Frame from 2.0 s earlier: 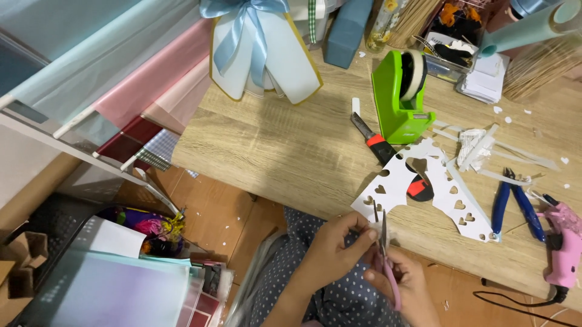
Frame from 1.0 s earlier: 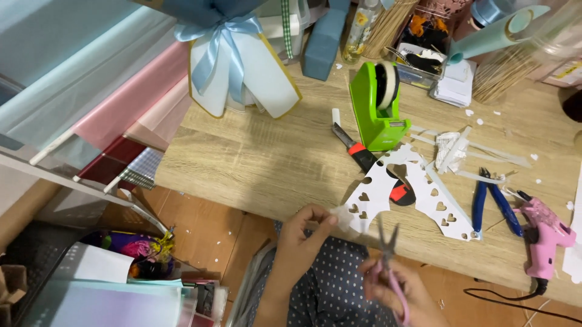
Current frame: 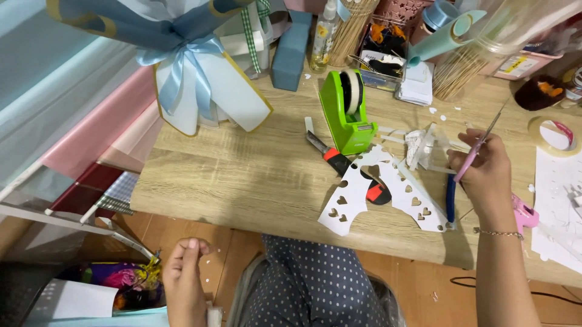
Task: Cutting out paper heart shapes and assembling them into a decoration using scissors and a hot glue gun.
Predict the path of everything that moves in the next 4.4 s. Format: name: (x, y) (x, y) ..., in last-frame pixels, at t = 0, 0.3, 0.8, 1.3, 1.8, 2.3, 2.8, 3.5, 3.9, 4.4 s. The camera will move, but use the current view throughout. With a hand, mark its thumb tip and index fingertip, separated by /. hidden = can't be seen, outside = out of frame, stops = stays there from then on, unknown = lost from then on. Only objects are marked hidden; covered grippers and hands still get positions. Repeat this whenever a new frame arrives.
pink-handled scissors: (476, 149) (425, 188) (422, 198) (423, 204) (483, 161) (421, 208) (330, 247) (359, 196) (344, 190) (347, 193)
white paper with heart cutouts: (382, 171) (382, 171) (384, 174) (367, 171) (302, 179) (300, 179) (314, 234) (332, 195) (318, 186) (306, 182)
left hand: (193, 241)/(204, 250) (223, 232)/(229, 240) (350, 229)/(325, 193) (318, 214)/(322, 208) (285, 225)/(286, 227) (280, 237)/(285, 233) (278, 256)/(291, 241) (306, 230)/(306, 205) (280, 211)/(280, 211) (264, 211)/(267, 201)
right hand: (451, 155)/(467, 134) (415, 202)/(424, 174) (418, 216)/(422, 192) (407, 217)/(412, 189) (443, 167)/(463, 147) (404, 233)/(392, 228) (323, 263)/(323, 279) (346, 217)/(369, 220) (330, 213)/(333, 206) (338, 213)/(334, 217)

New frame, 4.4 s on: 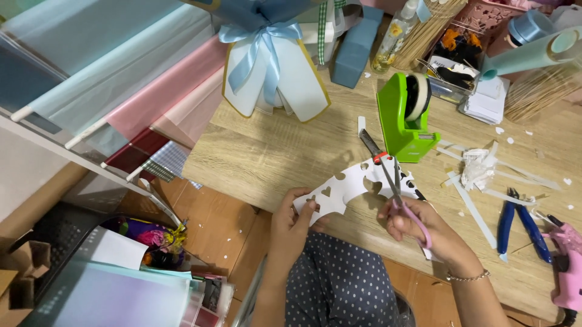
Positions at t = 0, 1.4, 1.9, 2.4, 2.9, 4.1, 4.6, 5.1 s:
pink-handled scissors: (399, 200) (385, 265) (392, 269) (391, 286) (391, 268) (414, 287) (505, 270) (526, 278)
white paper with heart cutouts: (359, 182) (416, 212) (416, 212) (416, 212) (416, 212) (416, 212) (416, 212) (422, 230)
small white paper piece: hidden (366, 234) (385, 240) (353, 213) (373, 229) (338, 208) (326, 215) (361, 233)
left hand: (314, 202)/(316, 194) (367, 233)/(366, 218) (384, 238)/(380, 222) (354, 211)/(352, 207) (375, 227)/(372, 227) (341, 205)/(339, 199) (334, 214)/(337, 207) (388, 234)/(381, 210)
right hand: (388, 219)/(380, 222) (393, 282)/(369, 295) (433, 280)/(398, 311) (401, 305)/(362, 306) (367, 284)/(367, 268) (400, 319)/(384, 303) (464, 257)/(482, 246) (467, 271)/(486, 252)

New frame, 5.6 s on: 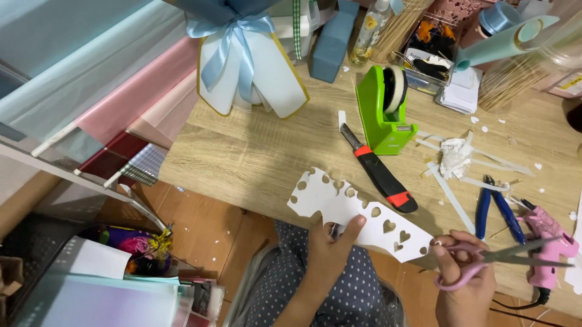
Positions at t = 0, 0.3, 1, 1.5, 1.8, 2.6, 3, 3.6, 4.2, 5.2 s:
pink-handled scissors: (487, 258) (479, 272) (443, 264) (457, 264) (487, 272) (457, 264) (397, 292) (392, 281) (389, 274) (379, 271)
white paper with heart cutouts: (357, 216) (370, 222) (368, 218) (384, 231) (408, 234) (388, 230) (368, 207) (380, 228) (378, 220) (381, 201)
small white paper piece: (336, 231) (344, 236) (364, 249) (368, 255) (369, 264) hidden hidden hidden hidden hidden
left hand: (362, 219)/(358, 205) (371, 223)/(360, 201) (393, 241)/(393, 237) (395, 248)/(396, 239) (398, 266)/(389, 265) (381, 232)/(382, 219) (358, 209)/(355, 215) (373, 226)/(364, 206) (373, 221)/(370, 215) (373, 206)/(373, 198)
right hand: (434, 250)/(453, 235) (428, 253)/(453, 243) (392, 259)/(414, 236) (403, 254)/(428, 234) (434, 253)/(468, 244) (405, 254)/(431, 234) (394, 279)/(374, 292) (374, 301)/(368, 286) (369, 294)/(370, 285) (356, 287)/(352, 272)

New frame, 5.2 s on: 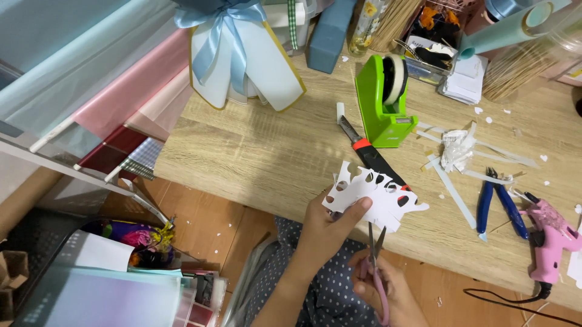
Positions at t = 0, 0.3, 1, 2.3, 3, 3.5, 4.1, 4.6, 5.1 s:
pink-handled scissors: (376, 267) (379, 251) (382, 247) (401, 259) (400, 262) (433, 238) (461, 256) (399, 234) (371, 220)
white paper with heart cutouts: (376, 197) (383, 205) (380, 206) (369, 187) (346, 190) (373, 209) (389, 238) (337, 224) (341, 229)
left hand: (368, 202)/(369, 193) (376, 208)/(374, 201) (377, 213)/(363, 230) (366, 195)/(358, 206) (343, 197)/(348, 194) (365, 215)/(366, 216) (382, 223)/(381, 235) (352, 217)/(350, 203) (334, 219)/(345, 217)
right hand: (353, 284)/(349, 268) (354, 271)/(356, 258) (355, 263)/(361, 264) (377, 275)/(376, 274) (372, 285)/(371, 267) (394, 253)/(397, 228) (408, 264)/(427, 219) (363, 241)/(366, 215) (350, 225)/(365, 200)

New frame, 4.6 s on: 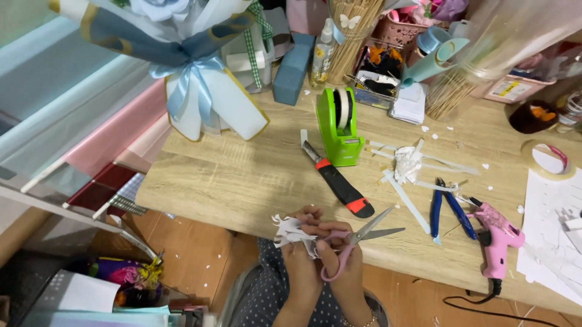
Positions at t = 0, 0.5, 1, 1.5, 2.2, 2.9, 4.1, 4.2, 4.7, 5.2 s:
pink-handled scissors: (353, 240) (336, 232) (305, 236) (331, 197) (316, 206) stops
white paper with heart cutouts: (296, 233) (310, 242) (283, 231) (256, 231) (259, 230) (259, 229) (250, 230) (249, 230) (248, 232) (253, 234)
pink hot glue gun: (497, 236) (497, 236) (497, 236) (497, 236) (497, 236) (521, 235) (549, 238) stops
blue-handled cutting pliers: (447, 204) (447, 204) (447, 204) (447, 204) (447, 204) (447, 204) (445, 200) (444, 201) (514, 221) (503, 226)
thin wooden stick: (451, 230) (451, 230) (451, 230) (451, 230) (451, 230) (451, 230) (451, 230) (451, 230) (451, 230) (465, 218)
left hand: (311, 227)/(309, 215) (306, 234)/(317, 232) (282, 218)/(297, 209) (255, 217)/(254, 212) (266, 217)/(263, 213) (263, 219)/(262, 213) (247, 211)/(251, 212) (246, 212)/(250, 211) (246, 212)/(248, 215) (255, 216)/(259, 206)
right hand: (316, 245)/(319, 223) (314, 237)/(325, 212) (301, 228)/(298, 204) (331, 212)/(344, 209) (447, 227)/(457, 213) (505, 259)/(523, 267) (425, 216)/(462, 201) (429, 217)/(465, 199) (504, 235)/(524, 226) (458, 224)/(455, 226)

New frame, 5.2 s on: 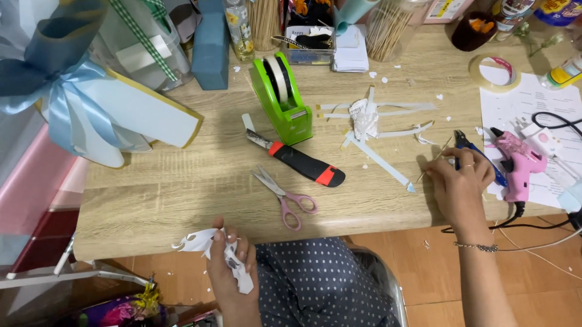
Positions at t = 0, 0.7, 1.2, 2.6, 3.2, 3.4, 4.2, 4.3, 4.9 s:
white paper with heart cutouts: (223, 252) (240, 254) (244, 254) (325, 245) (323, 245) (324, 244) (339, 238) (339, 237) (339, 249)
blue-handled cutting pliers: (473, 153) (473, 153) (473, 153) (469, 154) (462, 157) (450, 163) (358, 214) (355, 213) (355, 219)
thin wooden stick: (435, 159) (430, 173) (419, 182) (240, 235) (233, 254) (246, 249) (284, 240) (281, 237) (257, 245)
left hand: (218, 233)/(220, 218) (243, 236)/(244, 231) (251, 236)/(250, 232) (339, 236)/(338, 238) (338, 236)/(341, 239) (338, 235)/(339, 236) (341, 240)/(335, 243) (339, 239)/(336, 240) (336, 252)/(331, 248)
right hand: (429, 167)/(427, 170) (439, 174)/(435, 175) (449, 196)/(451, 182) (456, 182)/(491, 161) (458, 178)/(483, 149) (447, 185)/(463, 158) (365, 222)/(354, 204) (359, 224)/(347, 205) (364, 224)/(345, 218)

